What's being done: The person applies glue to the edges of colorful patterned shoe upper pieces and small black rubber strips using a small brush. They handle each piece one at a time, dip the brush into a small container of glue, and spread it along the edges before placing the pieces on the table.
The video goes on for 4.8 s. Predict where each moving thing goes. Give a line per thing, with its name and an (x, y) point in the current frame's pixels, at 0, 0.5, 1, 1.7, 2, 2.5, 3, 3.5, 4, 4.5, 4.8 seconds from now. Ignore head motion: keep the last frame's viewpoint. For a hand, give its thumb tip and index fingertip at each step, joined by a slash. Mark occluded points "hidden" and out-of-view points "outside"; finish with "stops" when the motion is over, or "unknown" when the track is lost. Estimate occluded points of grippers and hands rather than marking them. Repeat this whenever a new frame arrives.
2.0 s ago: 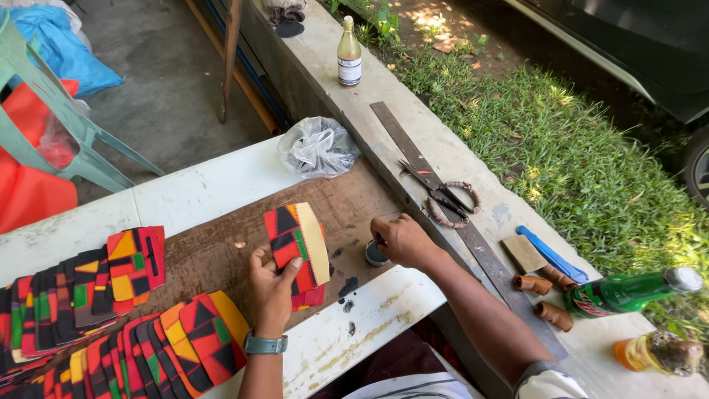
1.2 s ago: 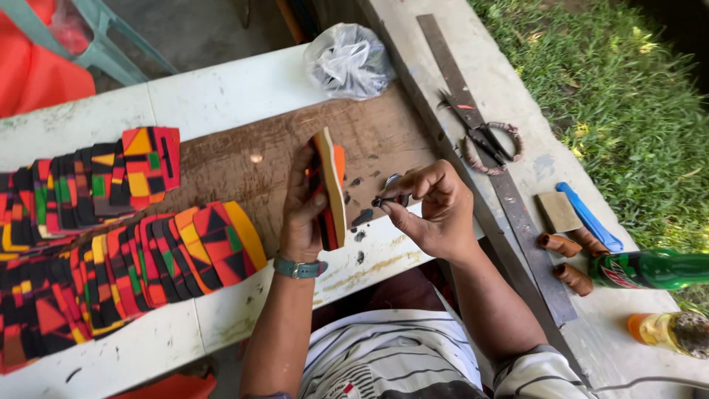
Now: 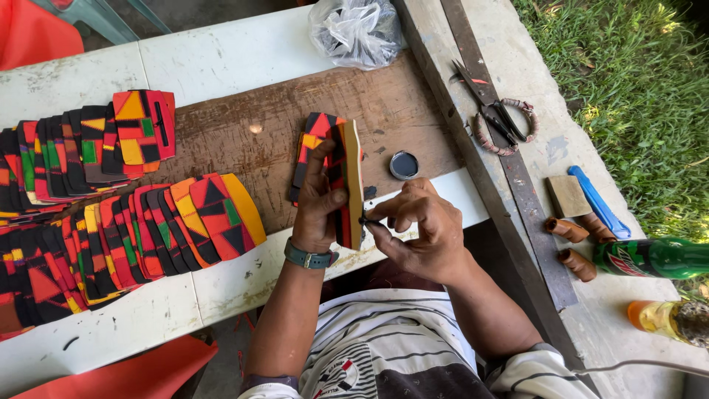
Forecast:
patterned piece with cream edge band: (347, 184) (348, 221) (347, 224) (344, 213) (344, 218) (331, 189) (337, 182) (336, 190) (344, 228) (341, 230) (335, 208)
small dark glue applicator: (373, 222) (383, 171) (386, 169) (378, 190) (382, 173) (364, 236) (371, 222) (369, 246) (378, 207) (378, 190) (366, 217)
left hand: (343, 191)/(333, 140) (348, 231)/(344, 172) (345, 234)/(343, 176) (345, 223)/(339, 165) (344, 226)/(338, 169) (333, 198)/(318, 146) (337, 192)/(318, 139) (338, 202)/(318, 148) (344, 241)/(334, 174) (341, 243)/(333, 178) (335, 219)/(321, 159)
right hand: (370, 226)/(405, 225) (378, 172)/(410, 167) (381, 170)/(413, 161) (373, 200)/(407, 194) (375, 180)/(405, 176) (363, 239)/(394, 232) (368, 231)/(400, 228) (365, 250)/(400, 256) (373, 216)/(408, 216) (371, 196)/(404, 188) (364, 224)/(397, 217)

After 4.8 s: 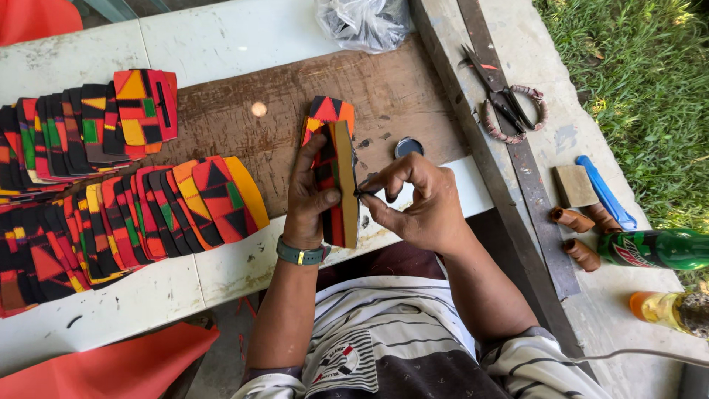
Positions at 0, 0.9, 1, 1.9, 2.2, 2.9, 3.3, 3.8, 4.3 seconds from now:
patterned piece with cream edge band: (338, 185) (348, 217) (347, 221) (284, 191) (237, 180) (240, 186) (292, 200) (280, 190) (240, 179)
small dark glue applicator: (368, 192) (386, 173) (386, 166) (399, 177) (421, 169) (375, 177) (350, 235) (368, 225) (386, 218)
left hand: (337, 194)/(324, 137) (350, 230)/(342, 168) (348, 233)/(340, 172) (291, 190)/(262, 140) (241, 173)/(208, 139) (236, 183)/(215, 135) (299, 199)/(282, 161) (287, 187)/(264, 154) (253, 173)/(224, 142)
right hand: (366, 199)/(398, 192) (379, 180)/(412, 175) (380, 171)/(411, 164) (399, 182)/(420, 170) (419, 172)/(439, 163) (369, 189)/(376, 162) (353, 236)/(321, 175) (373, 226)/(345, 169) (392, 220)/(369, 165)

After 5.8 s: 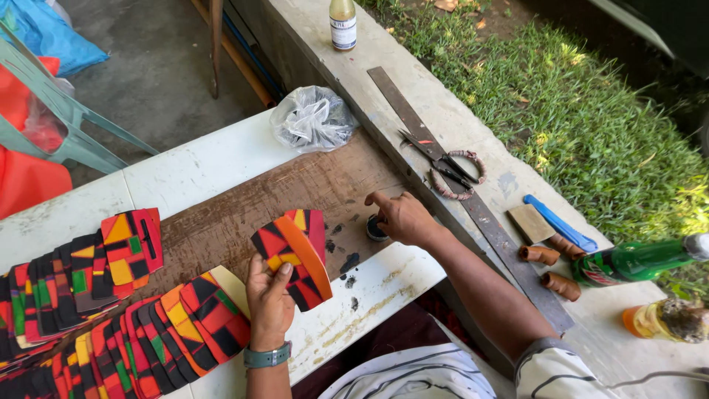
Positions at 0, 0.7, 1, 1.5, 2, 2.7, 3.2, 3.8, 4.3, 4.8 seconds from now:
patterned piece with orange edge band: (294, 262) (314, 238) (318, 247) (325, 268) (336, 299) (343, 312) (335, 285) (327, 267) (325, 273) (341, 314)
small dark glue applicator: (378, 222) (378, 276) (375, 300) (365, 299) (364, 284) (375, 255) (363, 310) (355, 301) (350, 323) (365, 290)
left hand: (289, 263)/(276, 239) (324, 246)/(302, 212) (331, 258)/(306, 221) (331, 288)/(309, 243) (341, 322)/(327, 265) (345, 332)/(337, 273) (334, 305)/(320, 255) (331, 286)/(310, 240) (326, 292)/(306, 243) (341, 340)/(334, 276)
right hand: (379, 224)/(369, 202) (381, 282)/(399, 253) (370, 305)/(391, 281) (363, 305)/(381, 283) (359, 291)/(382, 268) (367, 262)/(391, 240) (361, 314)/(384, 294) (356, 308)/(379, 296) (350, 325)/(376, 320) (364, 295)/(391, 284)

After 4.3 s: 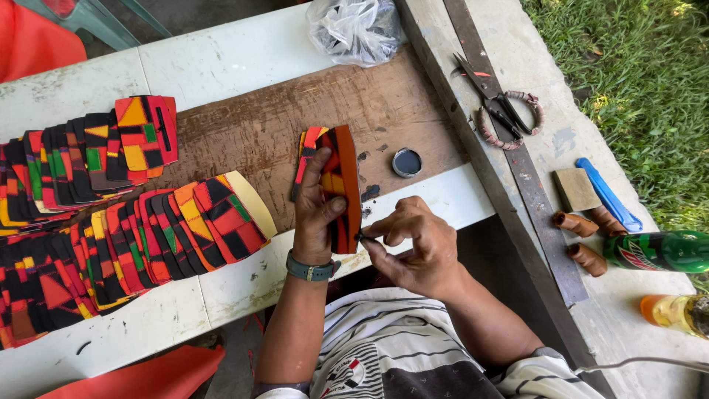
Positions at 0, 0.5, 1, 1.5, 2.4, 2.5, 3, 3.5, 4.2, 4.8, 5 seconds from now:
patterned piece with orange edge band: (340, 190) (349, 232) (289, 222) (253, 204) (239, 214) stops
patterned piece with red band and yellow corner: (309, 153) (309, 153) (309, 153) (309, 153) (232, 157) (190, 166) (192, 170) (295, 151) (337, 246) (336, 353) (337, 384)
small dark glue applicator: (367, 237) (392, 205) (430, 185) (426, 186) (391, 150) (388, 149) (396, 148) (380, 220) (379, 240) (384, 222) (388, 207)
left hand: (344, 202)/(329, 147) (352, 253)/(354, 189) (283, 233)/(266, 185) (273, 202)/(248, 167) (287, 171)/(269, 163) (271, 188)/(251, 169) (281, 192)/(256, 160) (326, 170)/(307, 130) (344, 204)/(330, 154) (348, 255)/(343, 191) (348, 267)/(345, 202)
right hand: (366, 239)/(397, 239) (389, 210)/(424, 203) (429, 188)/(457, 178) (424, 193)/(448, 181) (391, 150)/(396, 132) (388, 152)/(390, 135) (395, 151)/(398, 136) (379, 228)/(408, 213) (376, 242)/(412, 241) (379, 227)/(419, 225) (383, 206)/(419, 203)

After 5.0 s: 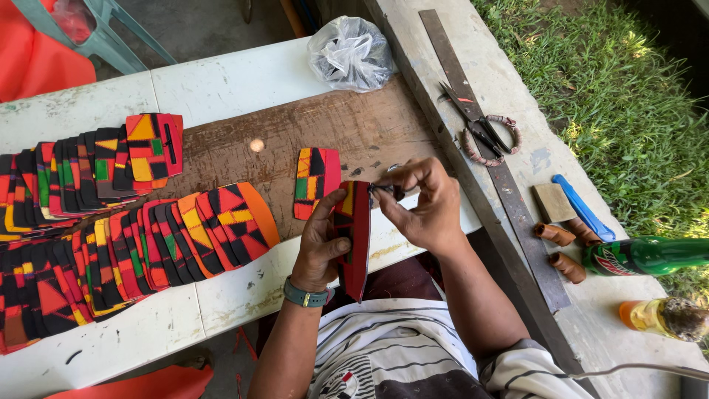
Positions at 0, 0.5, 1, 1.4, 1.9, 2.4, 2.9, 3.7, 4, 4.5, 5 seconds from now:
patterned piece with red band and yellow corner: (353, 238) (351, 231) (350, 191) (347, 190) (345, 192) (355, 227) (356, 240) (238, 214) (258, 216) (260, 212) (249, 215)
small dark glue applicator: (383, 188) (383, 190) (378, 222) (378, 222) (379, 242) (387, 208) (391, 187) (419, 217) (424, 207) (434, 177) (389, 151)
left hand: (349, 243)/(346, 192) (345, 230)/(343, 182) (346, 193)/(334, 151) (346, 192)/(330, 153) (344, 194)/(330, 153) (355, 229)/(348, 180) (353, 241)/(349, 189) (244, 200)/(214, 175) (279, 194)/(256, 172) (286, 189)/(262, 160) (313, 166)/(289, 150)
right hand: (379, 189)/(409, 184) (375, 196)/(406, 184) (376, 230)/(407, 224) (376, 230)/(404, 225) (373, 244)/(405, 239) (382, 213)/(416, 211) (389, 190)/(422, 182) (417, 223)/(433, 208) (420, 213)/(434, 197) (430, 183)/(448, 170) (388, 152)/(390, 138)

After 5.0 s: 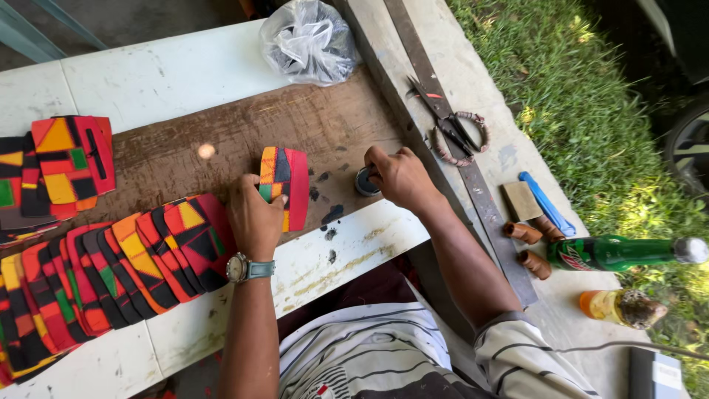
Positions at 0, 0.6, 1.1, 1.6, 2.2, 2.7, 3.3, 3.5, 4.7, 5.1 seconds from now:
red-banded piece with yellow and green squares: (284, 187) (299, 196) (303, 195) (303, 194) (323, 198) (318, 192) (333, 246) (333, 255) (315, 222) (318, 231)
small dark glue applicator: (371, 176) (376, 160) (401, 153) (400, 181) (379, 199) (374, 273) (383, 241) (387, 230) (371, 300) (372, 297)
left hand: (285, 195)/(256, 179) (289, 196)/(269, 164) (315, 197)/(285, 156) (310, 202)/(295, 175) (332, 206)/(321, 166) (330, 203)/(314, 161) (345, 264)/(334, 203) (345, 278)/(337, 214) (329, 245)/(309, 190) (335, 257)/(317, 200)
right hand: (370, 177)/(372, 162) (376, 167)/(382, 153) (395, 163)/(405, 152) (395, 186)/(420, 169) (372, 205)/(407, 190) (372, 276)/(406, 272) (378, 245)/(415, 241) (379, 232)/(415, 227) (366, 307)/(396, 305) (368, 301)/(402, 300)

